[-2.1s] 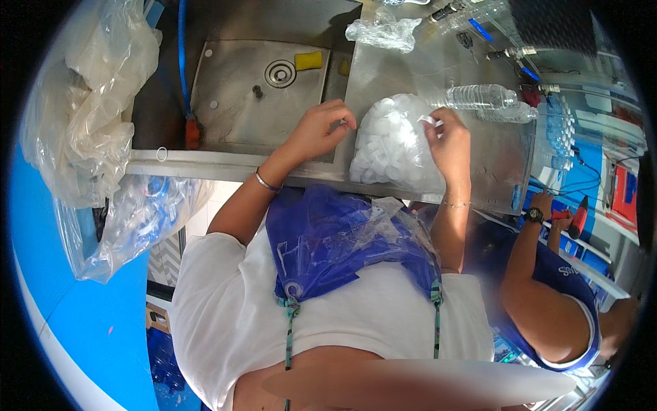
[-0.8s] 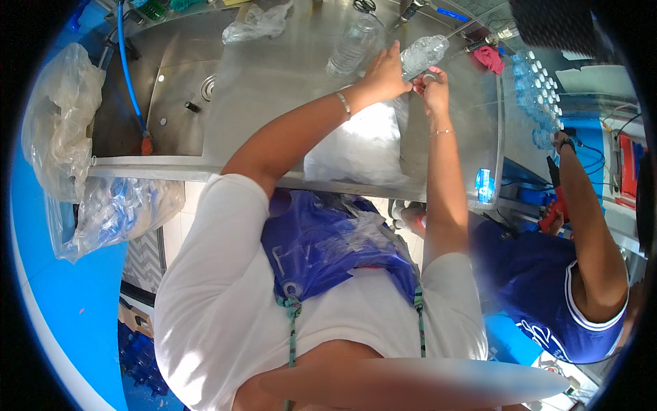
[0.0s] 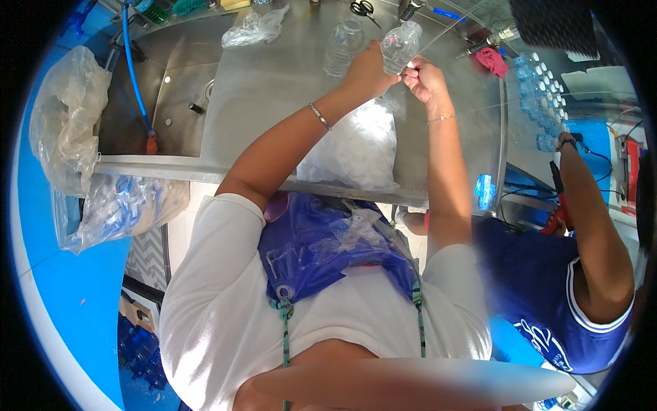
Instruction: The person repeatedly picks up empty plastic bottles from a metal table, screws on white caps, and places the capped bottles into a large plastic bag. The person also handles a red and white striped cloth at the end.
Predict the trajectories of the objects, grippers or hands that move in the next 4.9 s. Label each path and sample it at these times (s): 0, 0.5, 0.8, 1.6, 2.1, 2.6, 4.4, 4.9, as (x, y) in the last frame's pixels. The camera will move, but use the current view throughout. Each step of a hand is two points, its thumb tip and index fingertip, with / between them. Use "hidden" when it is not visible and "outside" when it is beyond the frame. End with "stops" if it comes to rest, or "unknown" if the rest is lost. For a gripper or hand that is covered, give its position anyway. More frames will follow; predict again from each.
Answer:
clear plastic bottle: (399, 47) (405, 51) (418, 52) (424, 63) (310, 47) (291, 61) stops
clear plastic bottle: (343, 46) (343, 46) (343, 46) (343, 46) (343, 46) (343, 46) (413, 58) (433, 66)
white bottle cap: (412, 66) (414, 70) (451, 64) (443, 40) (314, 14) (293, 41) (284, 46) (284, 46)
white bottle cap: hidden hidden hidden hidden hidden (366, 130) hidden (462, 50)
left hand: (398, 79)/(377, 48) (400, 79)/(382, 50) (409, 79)/(393, 53) (420, 92)/(403, 63) (321, 77)/(300, 45) (306, 80)/(278, 54) (405, 80)/(396, 51) (422, 90)/(415, 56)
right hand: (409, 60)/(406, 53) (413, 65)/(404, 60) (447, 68)/(451, 57) (439, 44)/(446, 27) (359, 137)/(356, 126) (376, 130)/(378, 124) (438, 36)/(453, 18) (464, 55)/(462, 43)

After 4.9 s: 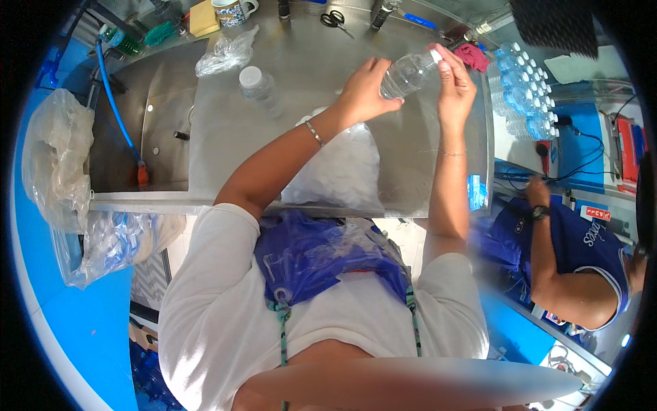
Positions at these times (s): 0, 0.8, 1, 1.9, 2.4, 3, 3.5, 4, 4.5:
clear plastic bottle: (262, 94) (262, 94) (262, 94) (284, 75) (337, 159) (335, 190) (374, 121) (437, 85) (439, 89)
clear plastic bottle: (408, 76) (386, 185) (398, 127) (441, 106) (441, 106) hidden hidden hidden hidden
white bottle cap: (250, 77) (250, 77) (250, 77) (290, 44) (379, 80) (401, 138) (413, 107) (464, 75) (469, 74)
white bottle cap: (436, 55) (472, 139) (442, 105) hidden hidden hidden hidden hidden hidden
left hand: (399, 101)/(389, 66) (380, 196)/(418, 181) (388, 166)/(390, 124) (301, 94)/(274, 65) (336, 179)/(374, 148) (307, 216)/(374, 198) (359, 153)/(351, 105) (348, 136)/(345, 95) (251, 172)/(242, 145)
right hand: (439, 61)/(436, 48) (475, 129)/(454, 114) (440, 80)/(438, 90) (428, 48)/(438, 24) (414, 70)/(361, 56) (414, 138)/(391, 105) (412, 72)/(406, 92) (452, 71)/(469, 73) (343, 173)/(337, 124)

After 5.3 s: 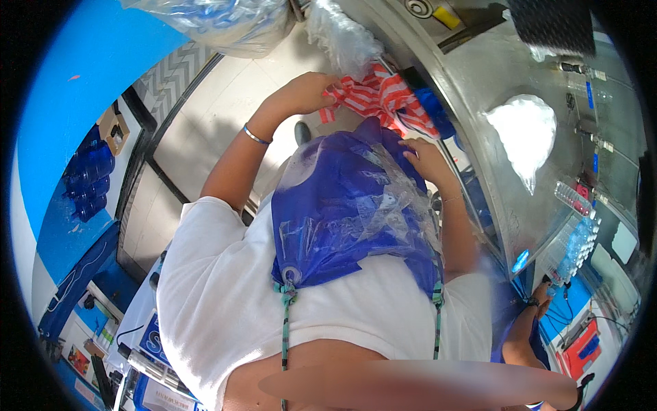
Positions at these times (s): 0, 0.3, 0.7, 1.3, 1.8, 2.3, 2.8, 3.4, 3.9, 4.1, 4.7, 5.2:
red and white striped plastic bag: (364, 99) (346, 103) (349, 98) (364, 97) (361, 100) (355, 98) (358, 101) (357, 139) (373, 202) (355, 166) (296, 134) (297, 140)
red and white striped plastic bag: hidden hidden hidden hidden hidden hidden hidden hidden hidden hidden (356, 90) (352, 118)
left hand: (332, 101)/(339, 89) (298, 89)/(308, 76) (368, 78)/(371, 75) (328, 97)/(333, 101) (325, 101)/(328, 100) (351, 87)/(368, 78) (352, 81)/(358, 79) (314, 133)/(338, 137) (311, 116)/(311, 111) (340, 119)/(340, 116) (337, 91)/(343, 89) (331, 127)/(340, 128)
right hand: (406, 153)/(402, 141) (402, 134)/(401, 120) (368, 94)/(371, 87) (326, 119)/(336, 114) (334, 114)/(337, 114) (321, 91)/(320, 92) (346, 104)/(355, 105) (346, 155)/(355, 156) (361, 207)/(373, 212) (340, 162)/(345, 159) (281, 145)/(287, 140) (282, 147)/(293, 142)

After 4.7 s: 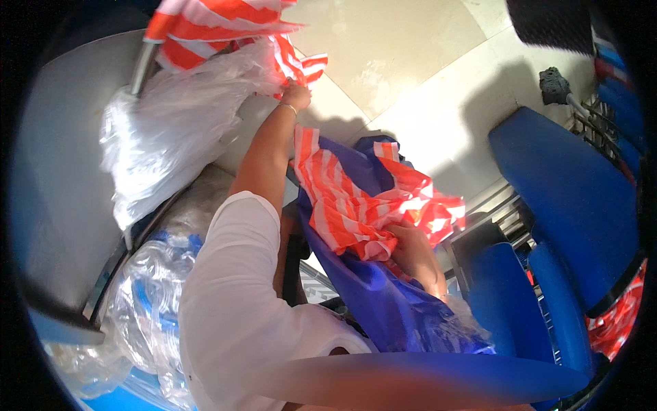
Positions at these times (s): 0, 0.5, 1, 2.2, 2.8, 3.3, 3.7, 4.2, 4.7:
red and white striped plastic bag: (370, 206) (382, 219) (476, 376) hidden hidden hidden hidden hidden hidden
red and white striped plastic bag: (298, 64) (342, 78) hidden hidden hidden hidden hidden hidden hidden
left hand: (304, 93)/(300, 84) (361, 117)/(364, 99) (531, 331)/(634, 190) unknown
right hand: (386, 243)/(379, 228) (390, 252)/(383, 228) (516, 370)/(538, 369) unknown

